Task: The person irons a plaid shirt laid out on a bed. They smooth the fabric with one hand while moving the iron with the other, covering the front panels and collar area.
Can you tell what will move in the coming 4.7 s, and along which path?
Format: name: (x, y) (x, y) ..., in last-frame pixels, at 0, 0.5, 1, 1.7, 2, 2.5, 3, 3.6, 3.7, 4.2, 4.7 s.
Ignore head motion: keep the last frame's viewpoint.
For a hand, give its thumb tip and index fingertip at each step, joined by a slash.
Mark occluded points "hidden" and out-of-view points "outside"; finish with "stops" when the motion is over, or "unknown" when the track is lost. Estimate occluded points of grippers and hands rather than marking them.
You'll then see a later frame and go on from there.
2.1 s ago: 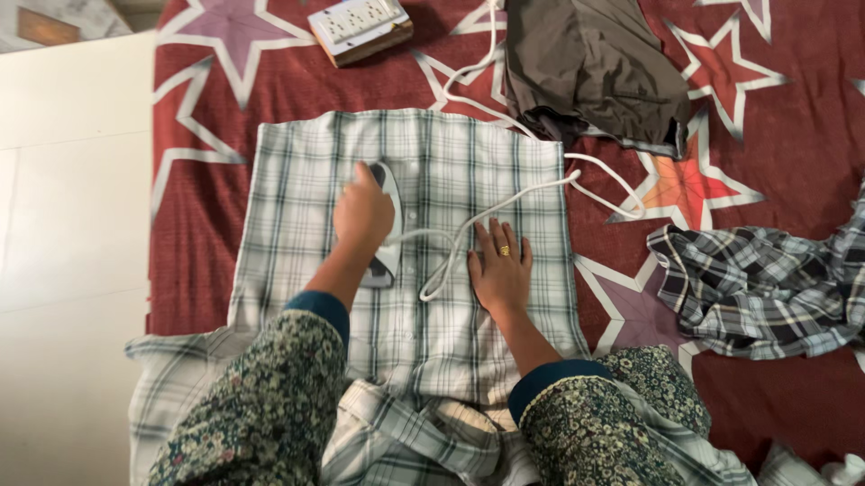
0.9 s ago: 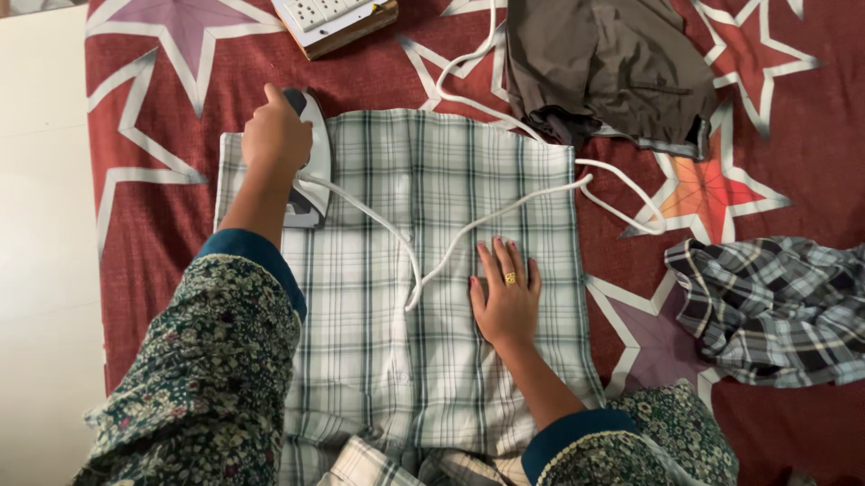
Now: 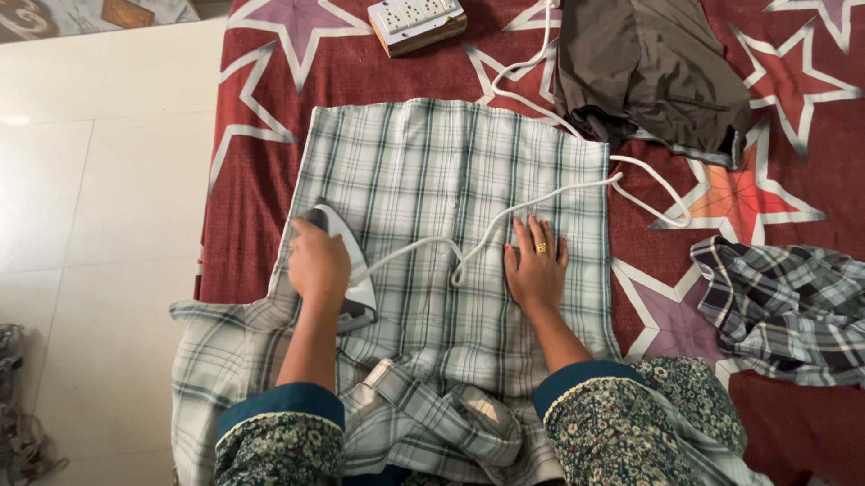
white and grey iron: (343, 267) (334, 199) (323, 155) (329, 277) (329, 273) (325, 199) (332, 256) (408, 211) (414, 190) (412, 188) (373, 286)
left hand: (338, 234)/(297, 225) (330, 165)/(297, 151) (323, 127)/(292, 105) (323, 246)/(285, 238) (316, 236)/(283, 234) (320, 165)/(289, 151) (329, 222)/(294, 207) (416, 186)/(389, 156) (425, 160)/(398, 131) (415, 157)/(395, 131) (373, 254)/(341, 243)
right hand: (509, 248)/(518, 221) (507, 249)/(518, 219) (506, 250)/(516, 220) (503, 253)/(515, 226) (504, 251)/(515, 224) (503, 251)/(513, 224) (506, 252)/(516, 224) (508, 254)/(517, 225) (508, 255)/(517, 227) (507, 258)/(518, 230) (511, 265)/(520, 238)

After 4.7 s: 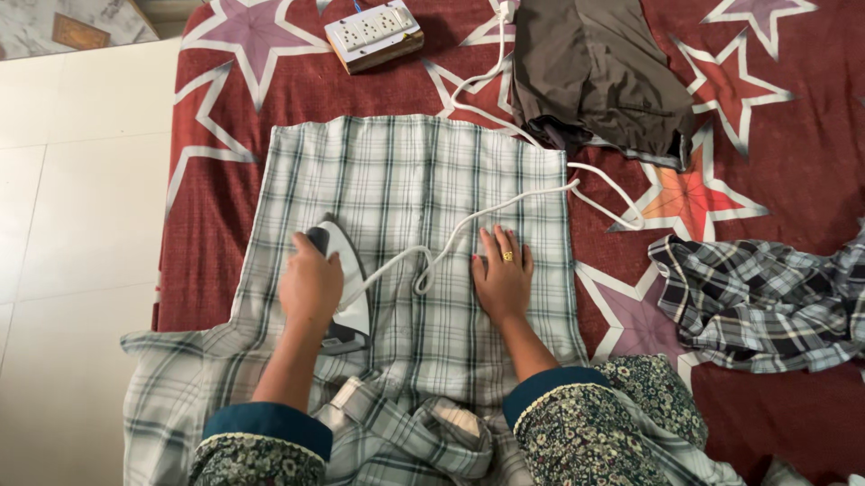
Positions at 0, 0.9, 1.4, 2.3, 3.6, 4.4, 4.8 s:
white and grey iron: (339, 286) (308, 189) (322, 188) (342, 188) (380, 156) (382, 167) (386, 157)
left hand: (337, 254)/(304, 244) (315, 157)/(281, 129) (330, 159)/(299, 132) (354, 160)/(324, 132) (391, 128)/(365, 101) (397, 142)/(374, 105) (398, 133)/(375, 98)

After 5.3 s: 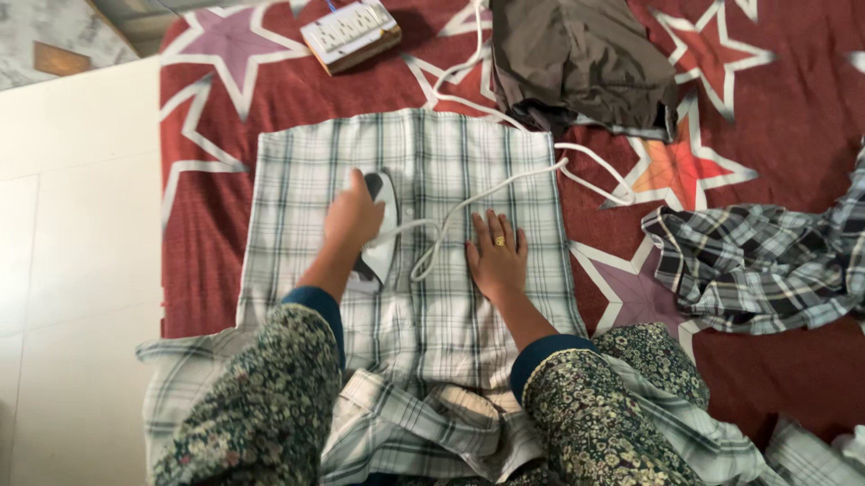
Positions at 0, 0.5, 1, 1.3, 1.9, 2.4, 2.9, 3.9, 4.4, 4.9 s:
white and grey iron: (374, 232) (366, 283) (373, 249) (349, 191) (340, 284) (338, 323) (298, 294) (433, 283) (435, 255) (427, 168)
white and green plaid shirt: (403, 277) (403, 277) (420, 269) (419, 266) (414, 273) (407, 269) (390, 266) stops
left hand: (383, 203)/(351, 168) (351, 230)/(349, 235) (270, 258)/(249, 254) (271, 247)/(258, 245) (263, 258)/(259, 262) (262, 263)/(253, 259) (241, 235)/(237, 234) (303, 231)/(289, 224) (385, 262)/(376, 229) (385, 261)/(377, 226)
right hand: (470, 245)/(476, 216) (433, 229)/(454, 200) (352, 210)/(356, 184) (325, 163)/(324, 130) (309, 277)/(295, 239) (324, 324)/(299, 292) (273, 297)/(249, 267) (408, 266)/(413, 226) (419, 231)/(441, 209) (418, 138)/(446, 118)

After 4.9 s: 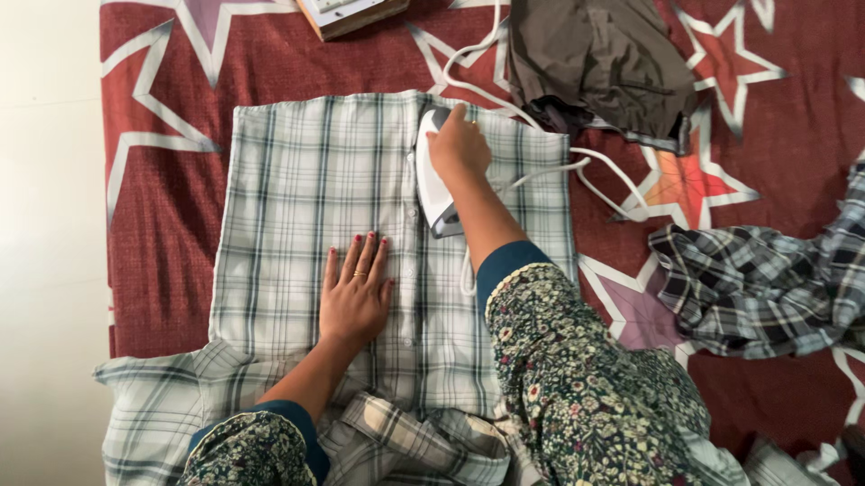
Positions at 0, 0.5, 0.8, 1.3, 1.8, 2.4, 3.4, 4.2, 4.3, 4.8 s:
white and grey iron: (441, 173) (485, 291) (604, 264) (659, 263) (659, 263) (659, 263) (659, 263) (654, 214) (654, 201) (731, 173)
white and green plaid shirt: (395, 277) (395, 277) (395, 277) (395, 277) (409, 304) (398, 112) (391, 225) (390, 190) stops
left hand: (390, 280)/(381, 240) (384, 285)/(378, 248) (381, 283)/(374, 245) (379, 287)/(372, 248) (264, 270)/(236, 274) outside (272, 368)/(283, 351) (438, 355)/(429, 324) (458, 361)/(454, 331) (456, 371)/(472, 349)
right hand: (429, 134)/(462, 113) (463, 253)/(489, 231) (594, 223)/(626, 208) (529, 245)/(554, 223) (541, 275)/(562, 272) outside (574, 301)/(573, 295) (638, 208)/(649, 188) (664, 188)/(693, 175) (731, 140)/(780, 112)

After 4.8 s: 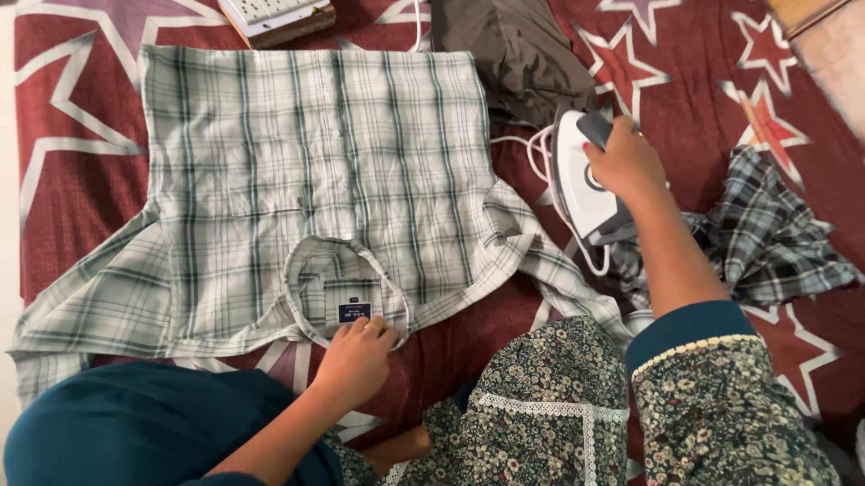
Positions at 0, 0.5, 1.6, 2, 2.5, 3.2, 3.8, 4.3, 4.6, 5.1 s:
white and grey iron: (592, 175) (410, 238) (396, 258) (371, 200) (376, 205) (374, 214) (398, 244) (437, 252) (434, 187) (442, 203)
left hand: (380, 357)/(395, 335) (384, 357)/(401, 332) (383, 300)/(380, 299) (351, 283)/(339, 257) (347, 282)/(352, 268) (357, 295)/(354, 272) (354, 294)/(354, 272) (373, 310)/(363, 275) (373, 316)/(366, 271) (376, 315)/(372, 268)
right hand: (584, 146)/(614, 126) (392, 218)/(417, 197) (377, 241)/(400, 220) (356, 176)/(381, 153) (357, 183)/(384, 153) (358, 196)/(383, 177) (381, 224)/(403, 199) (420, 229)/(450, 212) (425, 162)/(452, 151) (431, 175)/(463, 152)

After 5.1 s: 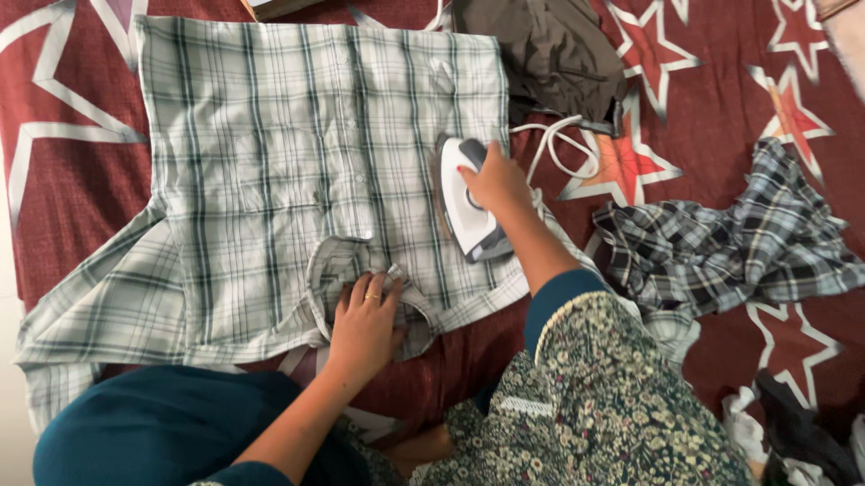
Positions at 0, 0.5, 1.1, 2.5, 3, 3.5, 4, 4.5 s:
white and grey iron: (470, 198) (489, 247) (491, 173) (502, 178) (497, 238) (479, 257) (477, 166) (489, 248)
left hand: (401, 329)/(397, 278) (401, 332)/(396, 280) (403, 327)/(402, 276) (406, 330)/(403, 279) (409, 335)/(410, 285) (403, 350)/(406, 296) (407, 337)/(406, 285) (408, 345)/(404, 302)
right hand: (461, 169)/(498, 141) (481, 214)/(511, 204) (490, 139)/(519, 135) (512, 138)/(534, 144) (490, 200)/(524, 186) (469, 229)/(502, 216) (469, 132)/(499, 123) (474, 230)/(498, 207)

